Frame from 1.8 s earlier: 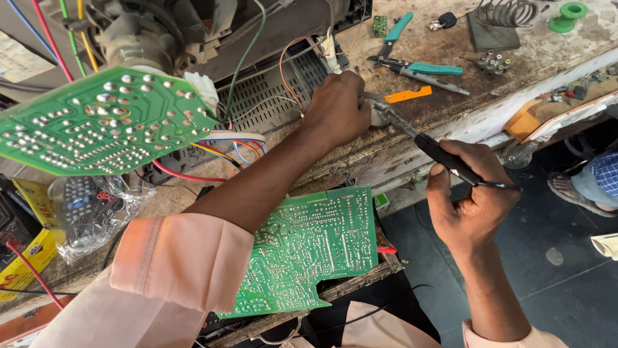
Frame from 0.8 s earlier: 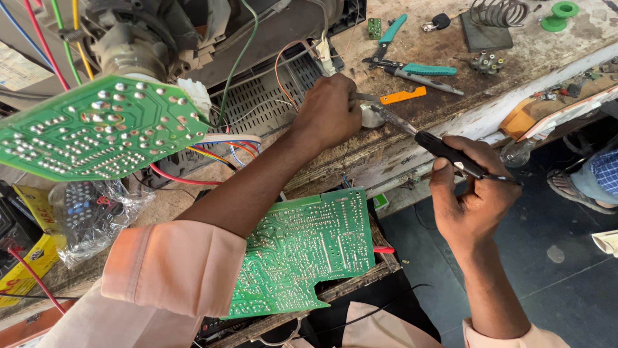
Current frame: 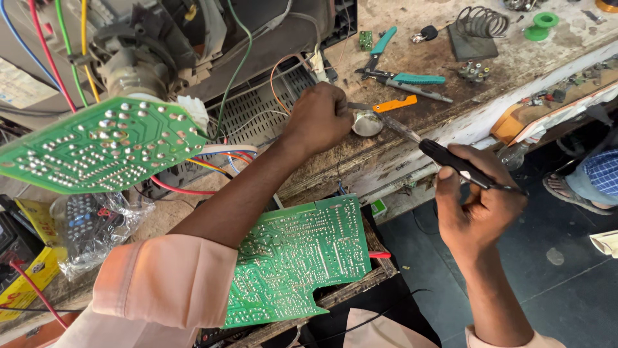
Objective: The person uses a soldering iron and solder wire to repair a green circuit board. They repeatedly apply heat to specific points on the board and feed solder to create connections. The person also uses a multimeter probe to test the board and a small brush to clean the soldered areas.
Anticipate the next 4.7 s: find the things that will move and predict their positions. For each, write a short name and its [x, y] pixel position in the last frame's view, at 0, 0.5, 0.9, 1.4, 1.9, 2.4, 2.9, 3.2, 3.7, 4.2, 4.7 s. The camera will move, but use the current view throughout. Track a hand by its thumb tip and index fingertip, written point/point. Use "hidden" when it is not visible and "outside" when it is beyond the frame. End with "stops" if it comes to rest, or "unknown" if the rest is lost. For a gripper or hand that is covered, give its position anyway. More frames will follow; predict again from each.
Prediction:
black-handled soldering iron: [440, 155] [454, 162] [457, 163] [457, 163] [555, 176] [501, 212] [463, 196] [479, 213] [450, 220] [305, 279] [278, 292]
left hand: [345, 118]/[337, 120] [356, 116]/[351, 110] [351, 121]/[351, 112] [353, 118]/[352, 116] [388, 143]/[375, 144] [429, 285]/[410, 274] [312, 336]/[306, 330] [177, 300]/[176, 299] [167, 294]/[167, 287] stops
right hand: [449, 165]/[455, 149] [465, 177]/[476, 160] [467, 178]/[479, 160] [468, 179]/[477, 160] [561, 228]/[589, 192] [455, 262]/[512, 238] [444, 241]/[456, 226] [454, 227]/[466, 214] [447, 217]/[459, 201] [325, 305]/[323, 273] [293, 313]/[286, 282]

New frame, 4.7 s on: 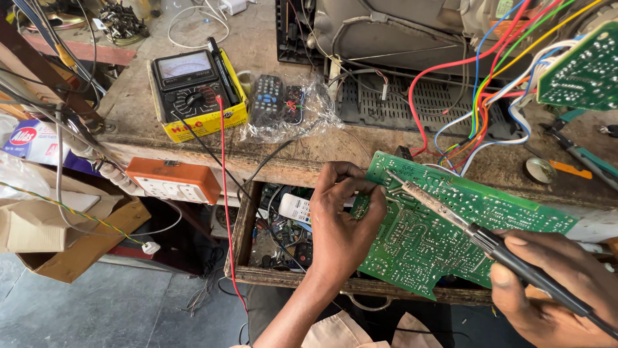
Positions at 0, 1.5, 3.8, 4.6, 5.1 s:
large green circuit board: [454, 226] [455, 228] [475, 237] [451, 237] [453, 237]
left hand: [379, 193]/[376, 187] [379, 193]/[376, 188] [403, 186]/[400, 180] [403, 180]/[396, 178] [414, 181]/[406, 176]

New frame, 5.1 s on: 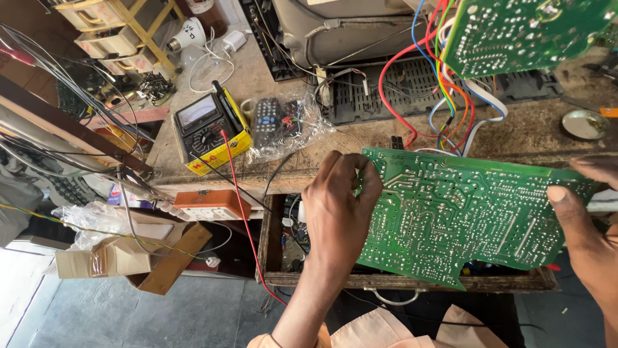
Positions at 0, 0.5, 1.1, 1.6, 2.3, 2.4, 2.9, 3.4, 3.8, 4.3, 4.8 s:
large green circuit board: [470, 216] [472, 214] [469, 214] [460, 217] [457, 214] [458, 216] [448, 216] [439, 217] [438, 216] [424, 220] [423, 220]
orange utility knife: [608, 112] [608, 112] [608, 112] [608, 112] outside outside outside hidden hidden hidden hidden
left hand: [374, 172]/[366, 169] [375, 172]/[368, 168] [372, 171]/[365, 171] [352, 169]/[348, 164] [369, 165]/[372, 152] [374, 163]/[377, 144] [364, 161]/[374, 149] [361, 162]/[374, 146] [364, 164]/[375, 148] [364, 166]/[372, 146] [375, 171]/[377, 147]
right hand: [554, 198]/[575, 181] [557, 200]/[578, 183] [556, 200]/[580, 183] [569, 194]/[594, 175] outside/[613, 91] outside/[616, 94] outside [458, 154]/[433, 137] [407, 152]/[390, 138] [393, 156]/[390, 146] [393, 155]/[389, 144]

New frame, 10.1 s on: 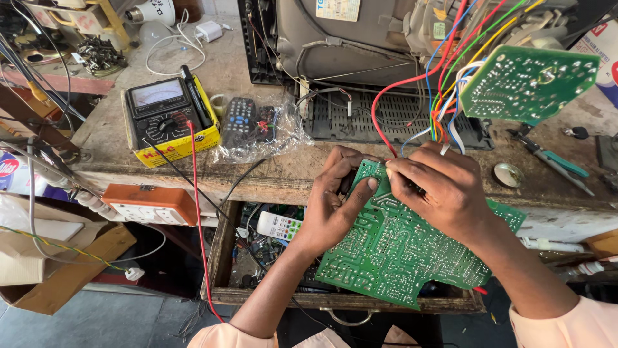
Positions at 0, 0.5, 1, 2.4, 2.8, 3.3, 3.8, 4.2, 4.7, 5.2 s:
right hand: [392, 171]/[392, 163] [393, 170]/[394, 163] [393, 173]/[393, 165] [394, 171]/[394, 162] [393, 170]/[395, 162] [392, 174]/[396, 167] [411, 173]/[413, 166] [394, 176]/[397, 165] [396, 171]/[399, 163] [391, 176]/[393, 167]

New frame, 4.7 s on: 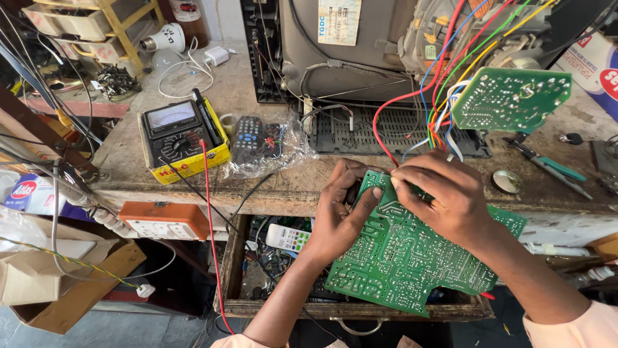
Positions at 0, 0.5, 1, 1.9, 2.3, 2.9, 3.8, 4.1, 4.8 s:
large green circuit board: [422, 243] [422, 242] [420, 240] [409, 238] stops
right hand: [396, 180]/[398, 173] [391, 185]/[392, 177] [390, 182]/[391, 176] [387, 178]/[388, 168] [385, 184]/[385, 178] stops

